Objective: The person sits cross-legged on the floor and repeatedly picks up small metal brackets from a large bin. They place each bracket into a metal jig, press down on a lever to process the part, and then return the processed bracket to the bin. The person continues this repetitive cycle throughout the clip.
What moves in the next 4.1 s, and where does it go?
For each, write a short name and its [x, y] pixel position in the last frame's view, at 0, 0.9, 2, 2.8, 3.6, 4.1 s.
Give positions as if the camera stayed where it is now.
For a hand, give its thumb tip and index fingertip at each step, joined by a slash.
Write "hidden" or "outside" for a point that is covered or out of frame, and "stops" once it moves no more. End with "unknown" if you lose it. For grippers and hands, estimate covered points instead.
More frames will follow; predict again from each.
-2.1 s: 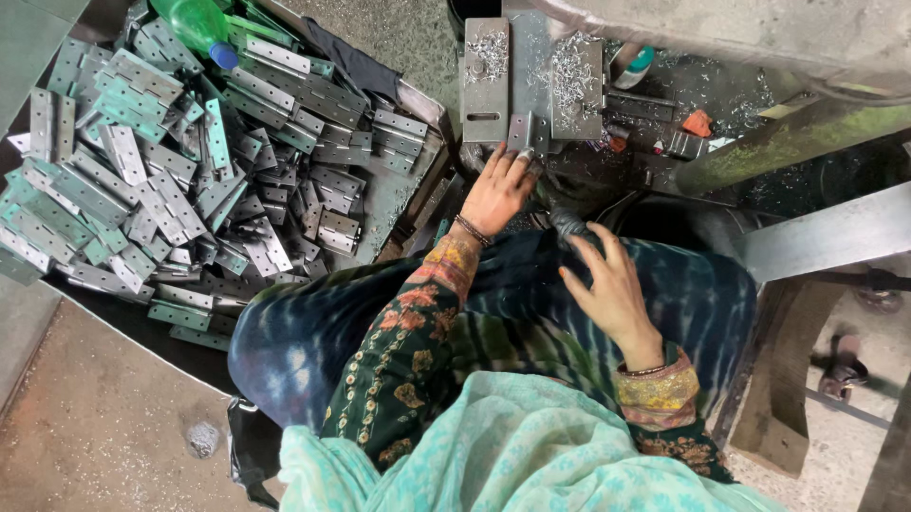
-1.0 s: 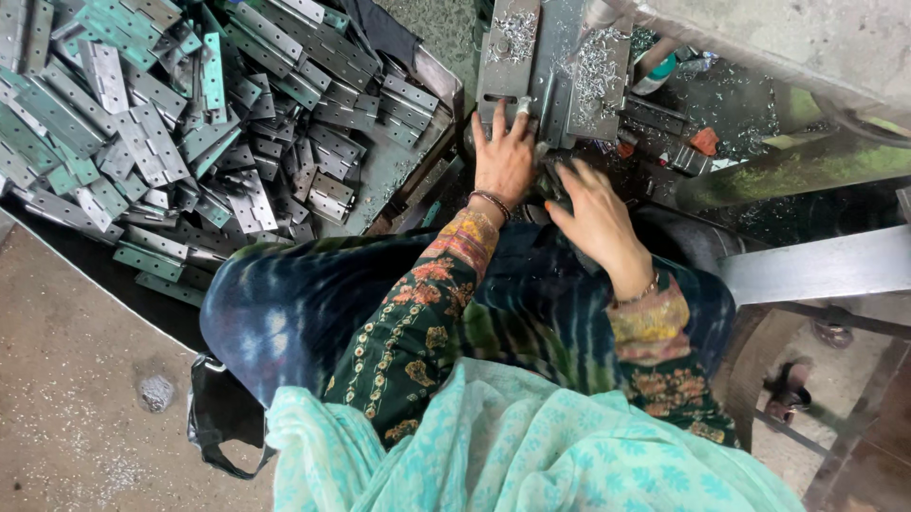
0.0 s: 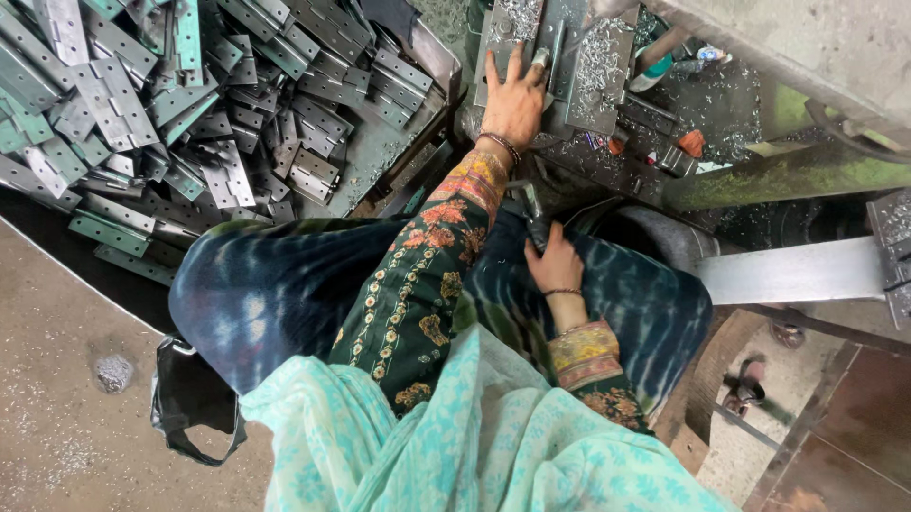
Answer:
bent metal lever with dark grip: [538, 228] [552, 221] [552, 211] [541, 211] [540, 231] [538, 235]
perforated metal hinge: [557, 57] [564, 37] [567, 29] stops
perforated metal hinge: [393, 101] [393, 101] [385, 91] [564, 92] [568, 82] [568, 80]
left hand: [530, 103]/[537, 88] [547, 64]/[548, 55] [399, 94]/[350, 103] [557, 150]/[558, 117] [542, 130]/[558, 110] [537, 129]/[560, 108]
right hand: [528, 238]/[556, 219] [540, 237]/[568, 216] [537, 229]/[565, 200] [534, 231]/[560, 212] [537, 252]/[565, 224] [532, 253]/[560, 232]

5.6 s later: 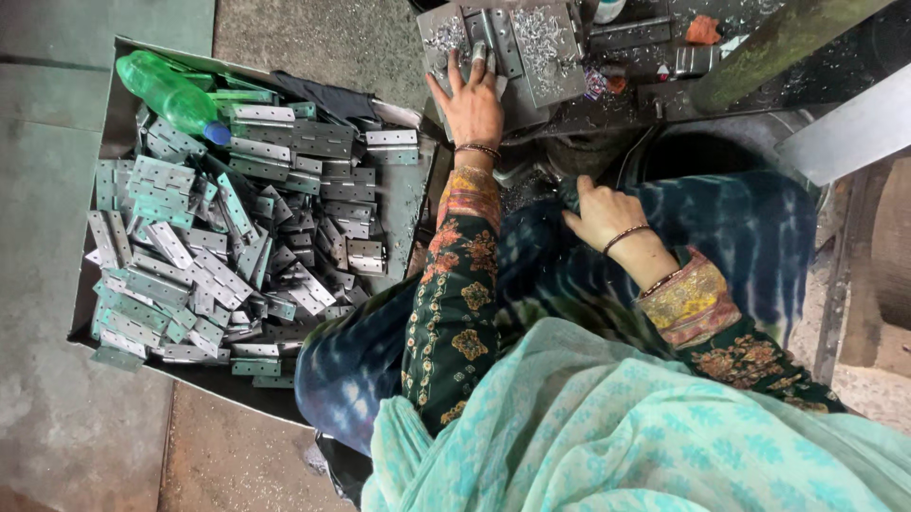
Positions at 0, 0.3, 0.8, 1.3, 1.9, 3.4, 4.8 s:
bent metal lever with dark grip: [569, 192] [576, 218] [579, 217] [573, 201] [562, 197] [556, 220] [574, 208]
perforated metal hinge: [491, 43] [497, 53] [496, 53] [493, 54] [494, 57] [507, 119] [507, 65]
left hand: [487, 94]/[490, 79] [487, 90]/[491, 71] [482, 78]/[487, 58] [487, 86]/[483, 66] [497, 90]/[484, 77] [525, 149]/[505, 123] [503, 112]/[497, 82]
right hand: [568, 220]/[590, 196] [570, 236]/[587, 202] [575, 235]/[593, 198] [570, 225]/[589, 194] [558, 222]/[579, 191] [539, 152]/[521, 121] [574, 232]/[590, 195]

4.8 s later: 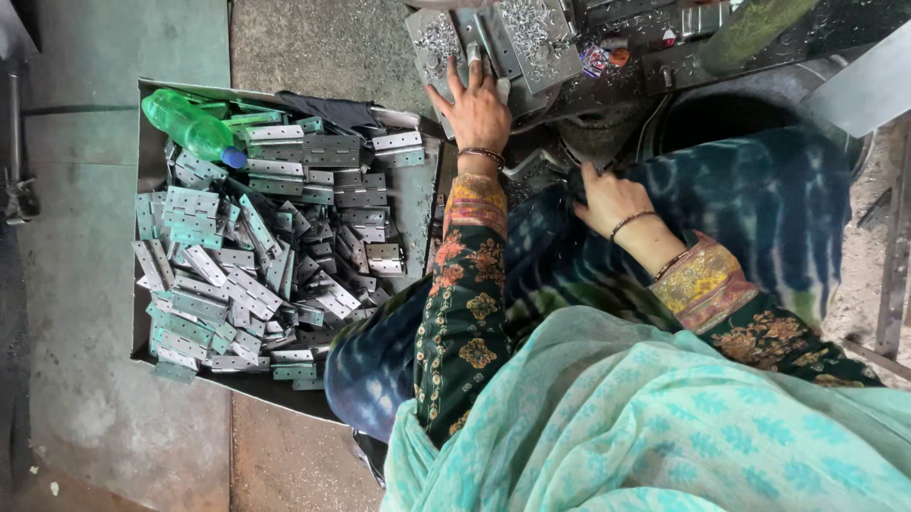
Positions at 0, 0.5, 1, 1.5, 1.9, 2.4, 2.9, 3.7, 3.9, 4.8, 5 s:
bent metal lever with dark grip: [576, 182] [580, 179] [584, 176] [584, 167] [562, 149] [557, 142] [551, 148] [555, 144] [549, 142] [557, 144] [559, 143]
perforated metal hinge: [487, 43] [491, 40] [485, 23] outside outside stops
perforated metal hinge: [399, 149] [399, 149] [399, 149] [399, 149] [372, 144] [371, 127] [392, 162] [389, 160] [380, 154] stops
left hand: [492, 91]/[484, 61] [487, 77]/[483, 53] [488, 62]/[486, 46] [472, 19]/outside [414, 133]/[392, 114] [424, 119]/[399, 109] [420, 162]/[399, 151] [405, 148]/[375, 182] [402, 144]/[376, 183] [412, 146]/[389, 183] [409, 147]/[388, 183]
right hand: [578, 207]/[591, 167] [583, 209]/[596, 168] [583, 202]/[596, 159] [582, 184]/[593, 141] [565, 172]/[573, 123] [564, 167]/[557, 117] [559, 171]/[552, 121] [562, 168]/[555, 118] stops

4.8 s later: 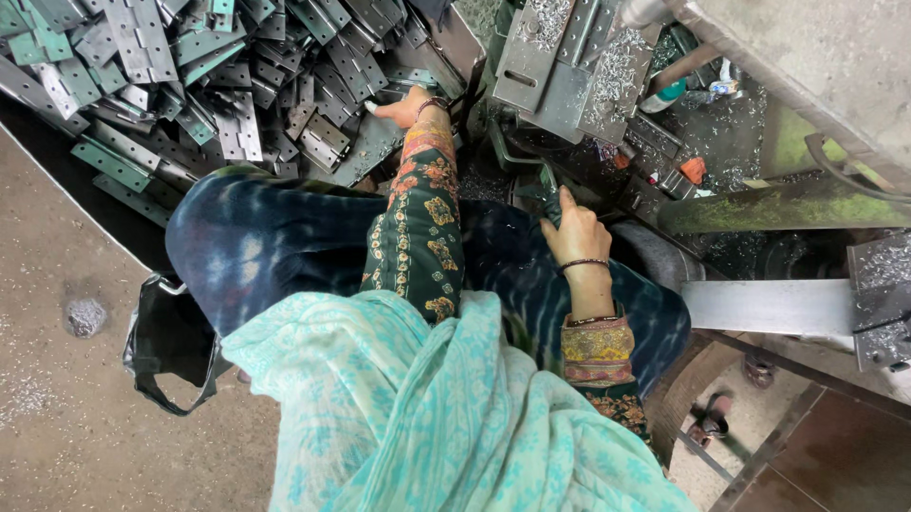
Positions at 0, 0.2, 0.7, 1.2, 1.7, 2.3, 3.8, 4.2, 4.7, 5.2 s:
bent metal lever with dark grip: [551, 205] [553, 206] [549, 199] [553, 200] [557, 201] [537, 226] [543, 227] [537, 229] [548, 216] [555, 225]
perforated metal hinge: [411, 81] [412, 81] [400, 97] [572, 86] [574, 79] [578, 68] [574, 67] [575, 61] [560, 116] [591, 127]
left hand: [416, 97]/[367, 105] [413, 95]/[367, 103] [402, 105]/[370, 114] [547, 111]/[563, 93] [539, 140]/[569, 114] [548, 123]/[574, 101] [556, 62]/[556, 66] [555, 66]/[557, 64] [524, 150]/[540, 125] [554, 122]/[561, 116]
right hand: [541, 224]/[564, 186] [543, 224]/[566, 186] [539, 220]/[563, 185] [544, 218]/[566, 181] [543, 221]/[567, 181] [522, 243]/[550, 220] [533, 244]/[561, 217] [524, 240]/[554, 215] [533, 233]/[566, 203] [595, 164]/[604, 153]

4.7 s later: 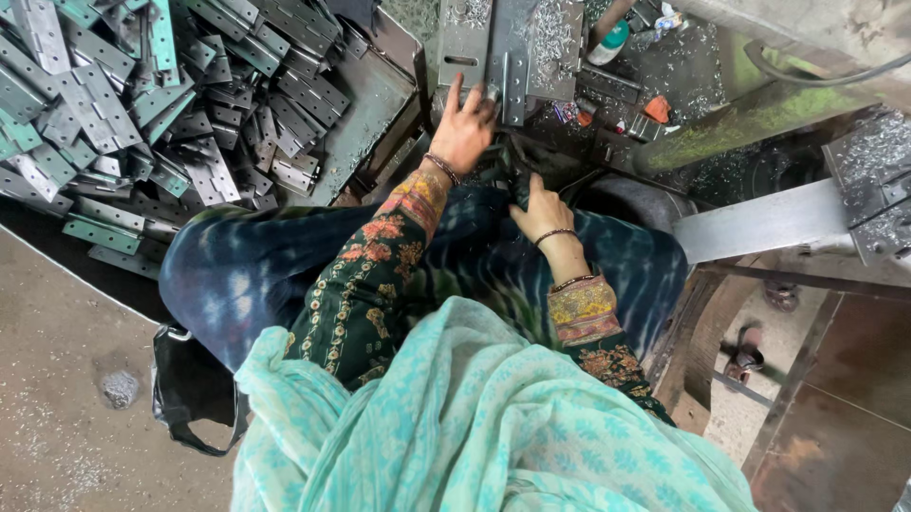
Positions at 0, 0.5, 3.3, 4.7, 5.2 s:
bent metal lever with dark grip: [521, 189] [529, 197] [512, 209] [518, 185] [519, 192]
perforated metal hinge: [505, 88] [537, 93] [514, 38] [508, 17] [508, 17]
perforated metal hinge: [313, 97] [313, 97] [313, 97] [339, 60] [504, 66]
left hand: [484, 130]/[495, 102] [506, 96]/[512, 89] [512, 51]/[511, 43] [345, 84]/[341, 59] [502, 126]/[512, 103]
right hand: [510, 209]/[537, 174] [555, 129]/[563, 116] [503, 221]/[527, 187] [512, 204]/[534, 168] [511, 207]/[532, 172]

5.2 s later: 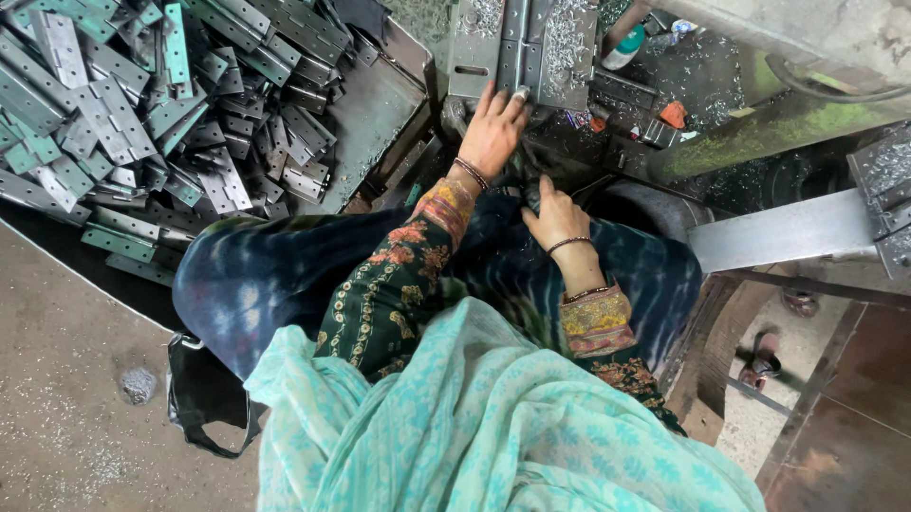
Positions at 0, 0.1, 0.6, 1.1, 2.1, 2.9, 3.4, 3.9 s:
bent metal lever with dark grip: [532, 196] [531, 196] [523, 213] [520, 214] [515, 214] [525, 195] stops
perforated metal hinge: [520, 68] [519, 66] [522, 46] [522, 51] [521, 20] [512, 85] [551, 75] [512, 79]
left hand: [516, 129]/[526, 105] [513, 125]/[525, 103] [507, 111]/[518, 88] [511, 80]/[515, 61] [511, 32]/[514, 26] [497, 124]/[502, 102] [506, 86]/[509, 74] [508, 126]/[504, 96]
right hand: [524, 212]/[546, 176] [522, 211]/[545, 176] [512, 229]/[535, 195] [513, 227]/[536, 196] [509, 224]/[532, 195] [518, 209]/[542, 179] [571, 102]/[581, 93] [524, 130]/[527, 103]

